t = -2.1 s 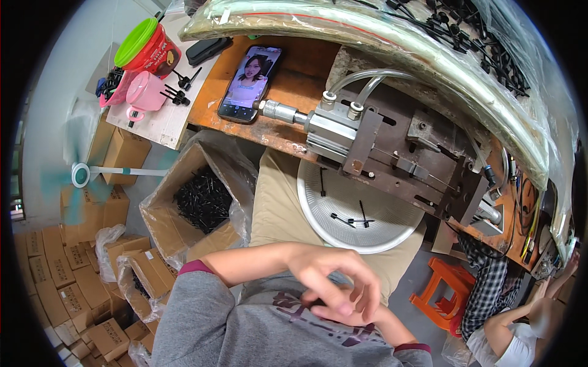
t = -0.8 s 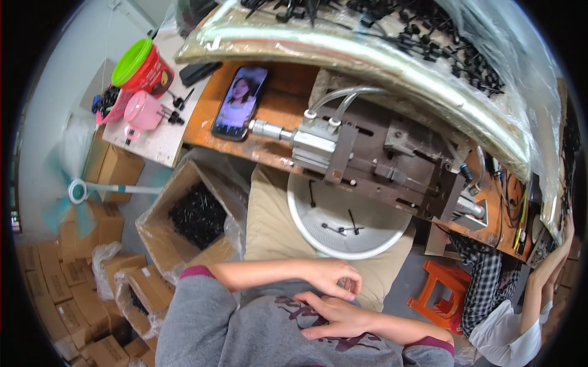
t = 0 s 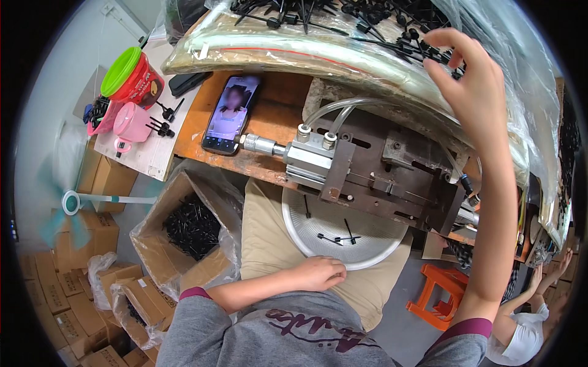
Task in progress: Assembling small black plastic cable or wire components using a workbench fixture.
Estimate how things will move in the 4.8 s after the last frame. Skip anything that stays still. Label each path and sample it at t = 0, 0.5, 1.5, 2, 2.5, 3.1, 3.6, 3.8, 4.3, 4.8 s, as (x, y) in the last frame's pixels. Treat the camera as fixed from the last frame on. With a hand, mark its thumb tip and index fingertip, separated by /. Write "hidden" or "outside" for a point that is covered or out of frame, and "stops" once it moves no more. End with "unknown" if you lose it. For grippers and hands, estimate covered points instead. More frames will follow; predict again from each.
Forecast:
black plastic stem with knob: hidden hidden hidden hidden hidden (384, 248) (386, 228) (385, 216) (391, 184) (390, 181)
black plastic stem with knob: hidden hidden hidden hidden hidden hidden hidden hidden (472, 84) (500, 114)
left hand: (341, 281)/(341, 277) (340, 282)/(339, 277) (342, 279)/(342, 273) (364, 275)/(369, 267) (364, 257)/(375, 231) (367, 278)/(382, 252) (368, 265)/(378, 246) (365, 256)/(375, 240) (373, 230)/(379, 216) (372, 226)/(379, 216)
right hand: (431, 63)/(433, 42) (419, 50)/(417, 28) (466, 35)/(463, 31) (492, 54)/(482, 47) (518, 76)/(505, 57) (417, 226)/(419, 208) (481, 86)/(482, 72) (461, 78)/(458, 63) (464, 83)/(458, 64) (480, 97)/(483, 83)

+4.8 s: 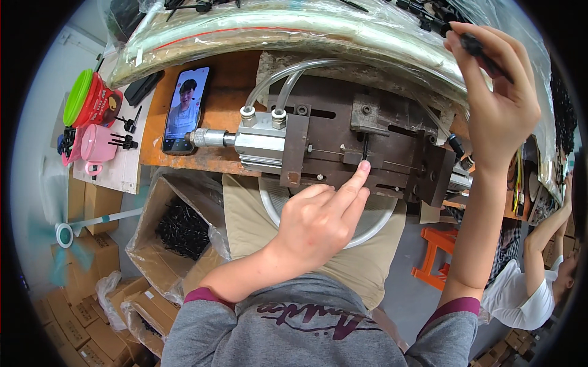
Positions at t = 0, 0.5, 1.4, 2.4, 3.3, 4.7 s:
black plastic stem with knob: (487, 59) (419, 186) (363, 189) (366, 151) (353, 187) hidden
black plastic stem with knob: hidden hidden (449, 209) (446, 220) (418, 231) (365, 150)
black plastic stem with knob: hidden hidden (461, 212) (459, 219) hidden (432, 220)
left hand: (351, 205)/(357, 193) (373, 225)/(375, 185) (357, 236)/(361, 214) (350, 204)/(356, 192) (371, 265)/(396, 245) (351, 202)/(354, 194)
right hand: (458, 40)/(459, 23) (452, 209)/(455, 191) (460, 212)/(458, 202) (454, 226)/(453, 209) (424, 225)/(419, 218) (410, 271)/(433, 237)

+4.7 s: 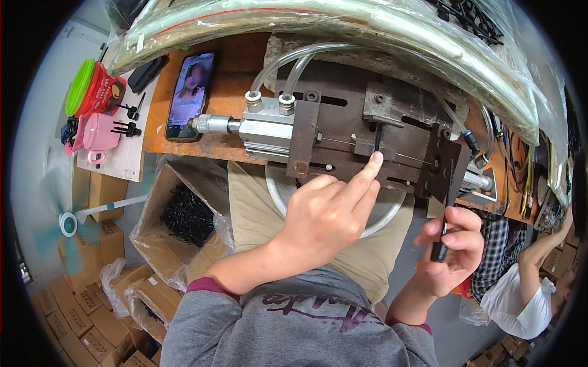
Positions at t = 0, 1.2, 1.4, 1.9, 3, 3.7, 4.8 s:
black plastic stem with knob: (445, 218) (388, 213) (398, 219) (387, 235) (380, 221) (387, 230) (387, 224)
left hand: (361, 194)/(365, 186) (364, 242)/(379, 211) (367, 252)/(380, 237) (359, 277)/(370, 263) (367, 246)/(372, 232) (372, 247)/(377, 237) (350, 274)/(362, 257)
right hand: (419, 271)/(444, 236) (373, 244)/(395, 220) (429, 208)/(410, 194) (429, 206)/(412, 203) (376, 237)/(376, 225) (393, 244)/(400, 233) (426, 188)/(405, 191)

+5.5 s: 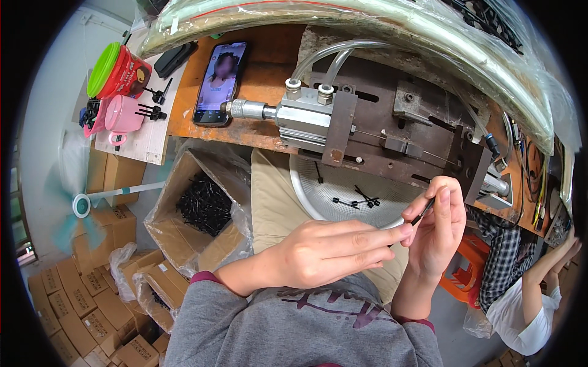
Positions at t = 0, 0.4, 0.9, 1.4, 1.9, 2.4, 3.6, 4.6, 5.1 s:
black plastic stem with knob: (415, 220) (410, 219) (409, 220) (407, 219) (408, 217) (422, 202) (408, 135) hidden hidden
left hand: (376, 265)/(390, 251) (372, 263)/(383, 246) (370, 263)/(384, 247) (369, 262)/(381, 245) (371, 263)/(384, 245) (377, 256)/(389, 239) (387, 197)/(392, 180) (371, 255)/(390, 226) (372, 259)/(392, 236)
right hand: (449, 189)/(429, 191) (447, 188)/(426, 190) (442, 191)/(422, 190) (432, 196)/(418, 193) (428, 199)/(417, 193) (419, 208)/(410, 205) (396, 224)/(392, 218) outside outside

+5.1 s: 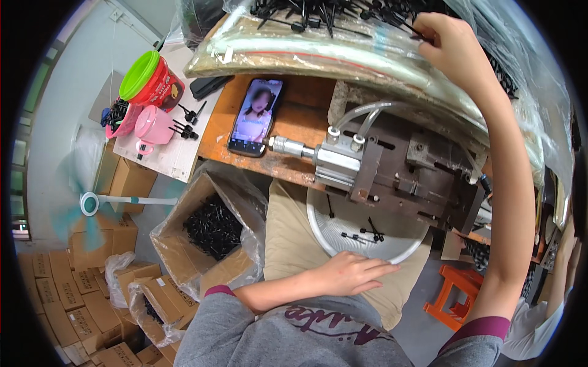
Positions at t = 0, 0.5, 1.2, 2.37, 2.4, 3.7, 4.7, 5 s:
black plastic stem with knob: (411, 30) (408, 200) (408, 201) (416, 215) (414, 218) (335, 275) (338, 302) (339, 303)
black plastic stem with knob: hidden (437, 155) (462, 238) (440, 244) (440, 244) (406, 252) stops
left hand: (378, 286)/(397, 265) (382, 249)/(385, 208) (388, 246)/(400, 227) (394, 253)/(409, 233) (395, 257)/(408, 238) (378, 287)/(388, 267) (370, 289)/(384, 277) (369, 288)/(381, 276)
right hand: (424, 45)/(424, 33) (424, 186)/(420, 161) (446, 235)/(456, 220) (431, 246)/(429, 244) (430, 246)/(429, 243) (434, 230)/(418, 222) (432, 223)/(416, 229) (429, 224)/(414, 228)

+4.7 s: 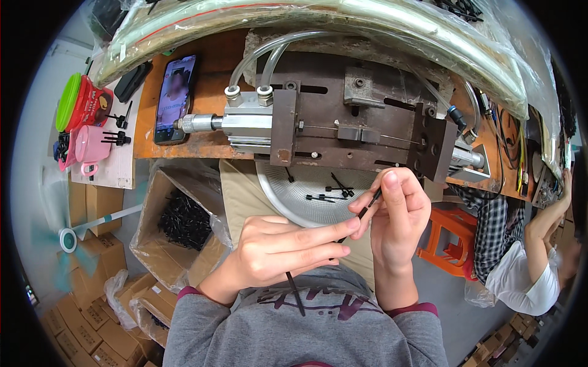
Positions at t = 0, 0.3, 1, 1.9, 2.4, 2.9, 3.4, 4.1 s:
black plastic stem with knob: (293, 286) (296, 287) (296, 287) (302, 285) (343, 245) (371, 216) (371, 212) (365, 266)
black plastic stem with knob: (362, 214) (362, 215) (361, 214) (369, 208) (358, 148) (360, 123) (360, 121) (322, 179)
left hand: (331, 263)/(342, 249) (330, 262)/(339, 249) (331, 262)/(338, 249) (333, 258)/(342, 245) (341, 209)/(347, 191) (345, 183)/(347, 171) (352, 187)/(355, 171) (352, 288)/(357, 272)
right hand: (392, 175)/(372, 184) (388, 177)/(371, 184) (381, 190)/(365, 186) (365, 210)/(371, 198) (379, 197)/(376, 189) (387, 222)/(385, 202) (381, 215)/(387, 208) (452, 194)/(436, 191)

